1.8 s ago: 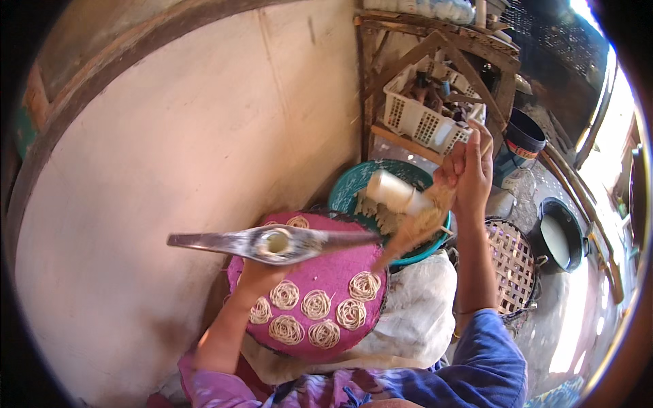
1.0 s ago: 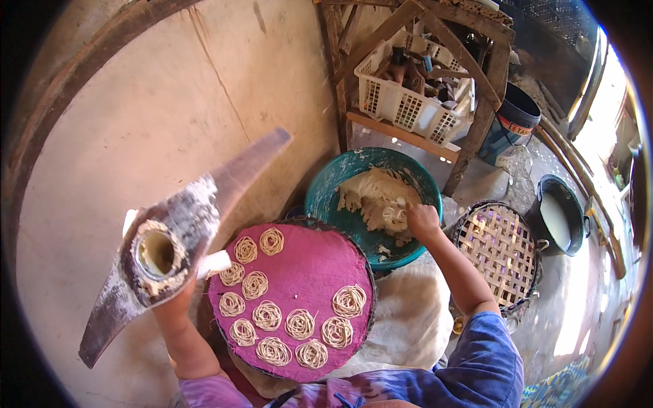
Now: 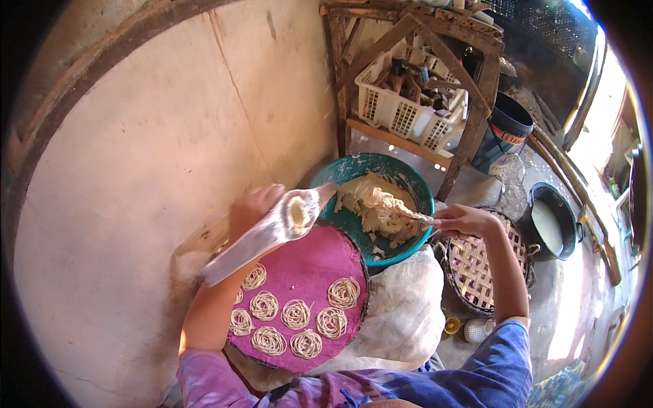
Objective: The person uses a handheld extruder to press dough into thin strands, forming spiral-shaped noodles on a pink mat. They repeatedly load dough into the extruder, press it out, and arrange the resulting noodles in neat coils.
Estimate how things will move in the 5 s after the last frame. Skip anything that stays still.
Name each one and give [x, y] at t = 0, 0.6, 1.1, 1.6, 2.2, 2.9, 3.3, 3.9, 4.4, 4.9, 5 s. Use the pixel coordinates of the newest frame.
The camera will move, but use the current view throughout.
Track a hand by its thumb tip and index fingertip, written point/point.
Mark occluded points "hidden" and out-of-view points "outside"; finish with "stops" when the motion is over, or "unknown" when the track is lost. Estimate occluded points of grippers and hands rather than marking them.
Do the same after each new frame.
dark wooden extruder body with brass barrel: [291, 217] [332, 189] [335, 204] [303, 169] [184, 142] [176, 221] [84, 299] [117, 365] [107, 350] [266, 320] [274, 323]
light wooden plunger: [204, 240] [251, 216] [245, 224] [248, 217] [253, 207] [256, 192] [166, 285] [162, 363] [225, 351] [368, 284] [336, 303]
dough spatula: [410, 213] [434, 230] [424, 245] [391, 209] [379, 219] [290, 245] [313, 249] [314, 281] [411, 225] stops
left hand: [294, 211]/[282, 201] [344, 190]/[333, 183] [342, 200]/[331, 188] [326, 165]/[312, 158] [217, 137]/[206, 131] [197, 193]/[196, 190] [85, 283]/[91, 286] [129, 353]/[110, 346] [126, 360]/[118, 343] [290, 327]/[272, 301] [303, 338]/[292, 309]
right hand: [434, 224]/[435, 234] [455, 237]/[435, 213] [424, 242]/[403, 218] [391, 242]/[387, 206] [393, 248]/[380, 232] [319, 270]/[309, 253] [354, 254]/[339, 239] [366, 275]/[344, 269] [357, 277]/[349, 253] [371, 306]/[354, 267] [335, 355]/[337, 266]

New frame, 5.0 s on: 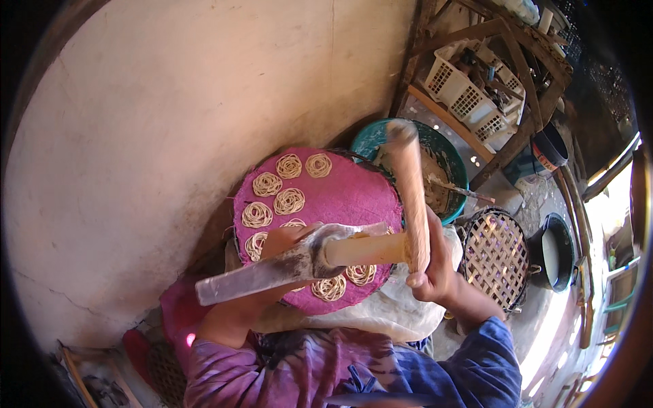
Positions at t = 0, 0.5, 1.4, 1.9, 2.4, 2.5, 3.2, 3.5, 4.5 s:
dark wooden extruder body with brass barrel: [311, 253] [350, 223] [363, 205] [367, 208] [359, 205] [354, 208] [319, 199] [316, 199] hidden
light wooden plunger: [410, 235] [372, 182] [376, 182] [375, 187] [358, 179] [351, 176] [324, 173] [318, 173] [322, 170]
left hand: [338, 275]/[335, 241] [372, 260]/[384, 200] [277, 133]/[297, 135] [293, 136]/[305, 145] [264, 142]/[275, 150] [253, 135]/[264, 145] [238, 139]/[253, 142] [234, 135]/[249, 140] [220, 122]/[232, 140]
right hand: [395, 293]/[416, 199] [446, 217]/[397, 214] [404, 181]/[403, 213] [411, 192]/[407, 224] [374, 213]/[365, 217] [372, 203]/[364, 209] [352, 168]/[356, 200] [350, 178]/[357, 203] [359, 175]/[342, 189]

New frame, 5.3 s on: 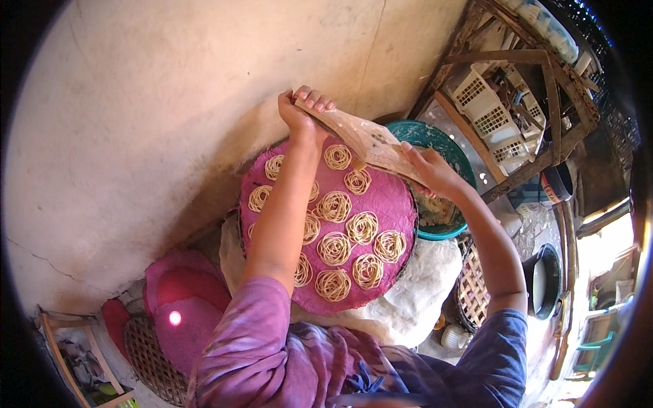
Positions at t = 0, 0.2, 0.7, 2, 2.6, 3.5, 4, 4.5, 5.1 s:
dark wooden extruder body with brass barrel: [359, 165] [368, 176] hidden [92, 340] [93, 340] [185, 281] [246, 278] [342, 306] [370, 209]
light wooden plunger: [372, 143] [383, 153] [378, 153] [151, 262] [156, 264] [205, 303] [267, 309] [343, 271] [441, 237]
round tray with pink mat and noodle coils: [330, 222] [330, 222] [330, 222] [330, 222] [330, 222] [330, 219] [319, 213] [327, 212] [327, 212]
left hand: [295, 90]/[301, 99] [303, 101]/[308, 111] [298, 110]/[300, 122] [70, 337]/[99, 337] [70, 333]/[99, 337] [62, 315]/[100, 344] [95, 253]/[136, 309] [339, 309]/[358, 267] [379, 268]/[377, 270]
right hand: [405, 142]/[411, 182] [413, 156]/[418, 191] [412, 147]/[375, 167] [324, 205]/[320, 200] [338, 201]/[323, 196] [412, 188]/[401, 193] [372, 287]/[356, 293] [370, 309]/[371, 279] [387, 319]/[376, 287]

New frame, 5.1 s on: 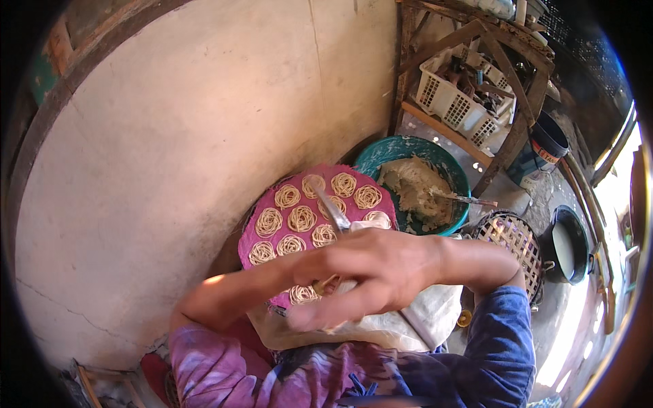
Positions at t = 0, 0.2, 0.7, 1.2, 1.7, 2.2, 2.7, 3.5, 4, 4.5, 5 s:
dark wooden extruder body with brass barrel: [342, 226] [358, 233] [341, 222] [347, 222] [371, 234] [304, 176] [206, 189] [253, 206] [382, 157] [416, 142] [409, 134]
light wooden plunger: [365, 228] [395, 234] [434, 207] [445, 194] [390, 158] [386, 171] [237, 210] [273, 175] [300, 151] [346, 141] [345, 132]
dough spatula: [462, 199] [462, 199] [462, 199] [462, 199] [462, 199] [462, 199] [450, 199] [416, 197] [472, 186] [476, 165] [473, 146]
left hand: [361, 274]/[363, 277] [362, 251]/[359, 244] [355, 227]/[359, 212] [350, 217]/[342, 208] [365, 229]/[357, 209] [323, 174]/[315, 160] [227, 197]/[200, 164] [271, 211]/[247, 195] [385, 148]/[381, 138] [429, 148]/[420, 136] [427, 137]/[420, 121]
right hand: [345, 307]/[306, 272] [359, 161]/[356, 137] [413, 126]/[414, 115] [410, 102]/[407, 93] [405, 106]/[407, 80] [437, 163]/[423, 160] [463, 202]/[463, 199] [418, 208]/[418, 205] [493, 200]/[480, 205] [498, 187]/[491, 166] [493, 163]/[484, 147]

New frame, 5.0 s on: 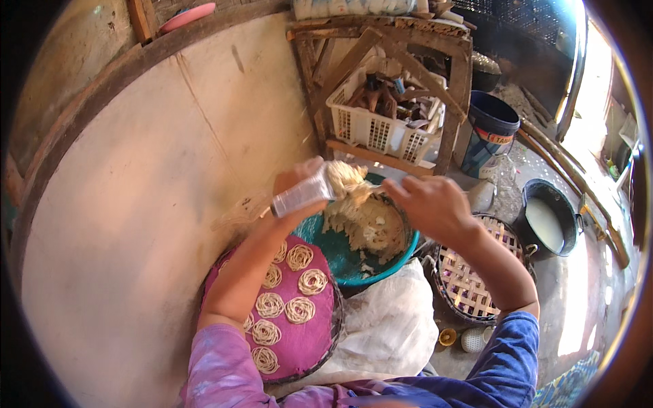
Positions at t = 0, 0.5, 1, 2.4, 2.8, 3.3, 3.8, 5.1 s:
dark wooden extruder body with brass barrel: [314, 189] [312, 195] [315, 192] [299, 194] [277, 191] [85, 326] [96, 379] [282, 354]
light wooden plunger: [248, 209] [248, 206] [253, 211] [238, 224] [209, 239] [159, 288] [150, 347] [292, 345]
dough spatula: [373, 189] [364, 193] [373, 187] [343, 202] [372, 198] [399, 241] stops
left hand: [335, 185]/[322, 171] [332, 188]/[318, 169] [331, 186]/[316, 174] [307, 187]/[292, 176] [274, 185]/[264, 176] [85, 308]/[83, 310] [90, 369]/[92, 370] [309, 370]/[312, 351]
right hand: [411, 194]/[394, 180] [401, 198]/[386, 184] [400, 197]/[391, 185] [361, 229]/[352, 213] [388, 220]/[381, 213] [327, 285]/[321, 278] [355, 241]/[356, 239] [311, 382]/[296, 320]

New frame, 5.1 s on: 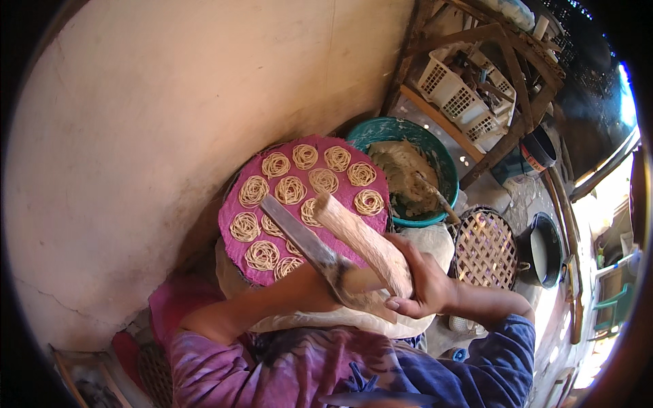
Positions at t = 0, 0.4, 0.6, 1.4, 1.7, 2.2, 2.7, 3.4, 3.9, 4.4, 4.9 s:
dark wooden extruder body with brass barrel: [332, 270] [384, 280] [382, 258] [362, 241] [349, 251] [365, 248] [326, 235] [494, 226] [519, 209] [521, 203] [524, 205]
light wooden plunger: [375, 257] [451, 227] [434, 219] [388, 217] [377, 225] [387, 226] [362, 220] [519, 215] [545, 210] [541, 215] [546, 206]
empty round pink mat: [179, 316] [179, 316] [179, 316] [179, 316] [179, 316] [179, 316] [179, 316] [212, 359] [212, 332] [214, 329] [189, 337]
left hand: [359, 294]/[368, 273] [327, 220]/[377, 160] [324, 101]/[391, 103] [269, 149]/[306, 142] [266, 157]/[299, 155] [280, 164]/[301, 162] [215, 133]/[239, 131] [219, 330]/[195, 334] [194, 341]/[185, 348] [202, 367]/[203, 373] [164, 360]/[153, 350]
right hand: [386, 304]/[389, 230] [474, 265]/[388, 310] [473, 249]/[392, 291] [427, 241]/[408, 260] [420, 254]/[400, 276] [404, 232]/[367, 252] [380, 243]/[357, 237] [473, 278]/[417, 223] [501, 290]/[467, 213] [507, 279]/[473, 203] [509, 270]/[479, 203]

